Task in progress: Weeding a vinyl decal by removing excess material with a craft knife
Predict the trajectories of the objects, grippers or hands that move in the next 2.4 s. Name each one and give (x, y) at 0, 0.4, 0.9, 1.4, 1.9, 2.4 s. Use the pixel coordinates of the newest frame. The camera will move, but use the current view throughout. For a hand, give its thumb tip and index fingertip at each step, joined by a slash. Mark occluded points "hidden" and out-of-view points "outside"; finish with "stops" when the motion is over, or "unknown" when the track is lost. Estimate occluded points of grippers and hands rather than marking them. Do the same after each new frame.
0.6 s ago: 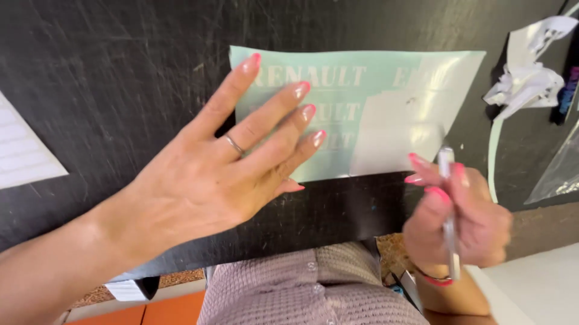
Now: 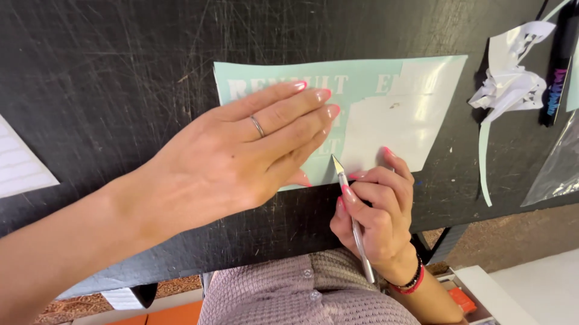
left hand: (322, 143)/(331, 113) (328, 163)/(333, 114) (317, 139)/(335, 123) (317, 141)/(338, 125) (320, 145)/(338, 133) (321, 155)/(346, 139)

